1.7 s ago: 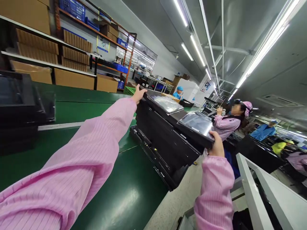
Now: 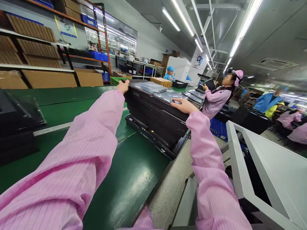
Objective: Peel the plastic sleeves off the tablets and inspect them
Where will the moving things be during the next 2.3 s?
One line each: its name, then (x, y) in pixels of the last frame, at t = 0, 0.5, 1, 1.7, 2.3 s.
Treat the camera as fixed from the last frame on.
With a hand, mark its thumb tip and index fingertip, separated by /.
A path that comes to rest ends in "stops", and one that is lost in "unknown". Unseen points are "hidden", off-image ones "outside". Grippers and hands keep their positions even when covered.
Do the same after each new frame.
black tablet in plastic sleeve: (150, 88) (148, 88) (144, 86) (140, 81) (149, 82)
black tablet in plastic sleeve: (172, 96) (171, 98) (170, 97) (167, 92) (174, 94)
black foam board: (160, 95) (158, 95) (156, 93) (153, 89) (162, 90)
stack of black foam boards and tablets: (156, 123) (156, 123) (157, 115) (159, 111) (161, 112)
left hand: (129, 80)/(123, 80) (133, 130)/(128, 129) (150, 130)/(136, 129) (148, 125)/(136, 124) (151, 124)/(140, 123)
right hand: (170, 104)/(171, 100) (152, 153)/(148, 150) (165, 151)/(173, 145) (162, 146)/(168, 145) (166, 144)/(171, 142)

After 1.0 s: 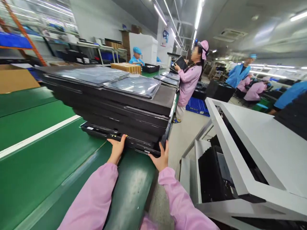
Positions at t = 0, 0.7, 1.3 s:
black tablet in plastic sleeve: (91, 75) (78, 67) (98, 68)
black tablet in plastic sleeve: (134, 85) (128, 79) (139, 79)
black foam board: (113, 83) (105, 77) (121, 77)
stack of black foam boards and tablets: (122, 116) (123, 110) (128, 110)
left hand: (124, 134)/(104, 138) (119, 129)/(102, 131) (123, 126)/(108, 128)
right hand: (150, 152)/(158, 143) (145, 148)/(152, 143) (149, 143)/(154, 138)

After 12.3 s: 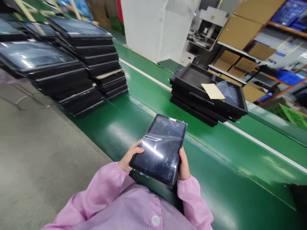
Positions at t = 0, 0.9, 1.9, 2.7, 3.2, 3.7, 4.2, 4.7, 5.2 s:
black tablet in plastic sleeve: (159, 149) (183, 156) (182, 158) (187, 151) (185, 154) (183, 153) (182, 154) (185, 155) (172, 146)
right hand: (181, 148)/(174, 141) (198, 160)/(199, 152) (199, 142)/(199, 145) unknown

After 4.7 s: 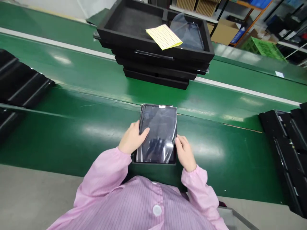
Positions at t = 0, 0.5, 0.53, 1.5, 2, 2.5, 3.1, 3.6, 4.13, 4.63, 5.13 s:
black tablet in plastic sleeve: (157, 134) (135, 133) (134, 133) (116, 130) (119, 131) (143, 129) (155, 123) (152, 124) stops
black tablet in plastic sleeve: hidden (164, 129) (164, 129) (156, 132) (160, 133) (180, 135) (187, 130) (187, 133) (181, 126) stops
left hand: (148, 126)/(141, 118) (128, 129)/(123, 129) (126, 129)/(121, 129) (108, 125)/(102, 122) (106, 124)/(103, 121) (132, 120)/(131, 116) (146, 117)/(144, 110) (164, 147)/(171, 139) (109, 132)/(112, 127) unknown
right hand: (175, 136)/(170, 135) (145, 143)/(149, 127) (144, 142)/(147, 127) (167, 136)/(171, 132) (172, 137)/(176, 133) (191, 140)/(193, 137) (197, 136)/(200, 133) (196, 139)/(201, 135) (158, 142)/(159, 127) (158, 141)/(159, 128) (176, 117)/(177, 112)

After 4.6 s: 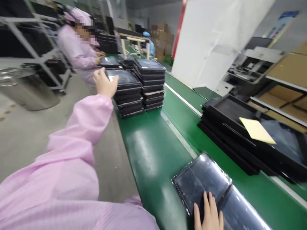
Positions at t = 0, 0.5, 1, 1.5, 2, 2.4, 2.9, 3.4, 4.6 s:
black tablet in plastic sleeve: (201, 184) (201, 184) (201, 184) (202, 179) (202, 177) (201, 178) (201, 179) (211, 182) (211, 182)
left hand: (117, 81)/(103, 70) (194, 204)/(206, 207) (172, 185)/(182, 169) (172, 186)/(183, 168) (183, 174)/(180, 169) (183, 174)/(181, 166) (183, 173)/(182, 161) (199, 199)/(208, 191) (187, 172)/(191, 171)
right hand: (194, 204)/(206, 191) (232, 200)/(231, 193) (221, 180)/(218, 184) outside (213, 160)/(214, 157) (214, 156)/(213, 152) (231, 179)/(227, 172) (251, 217)/(250, 207) (233, 207)/(222, 189)

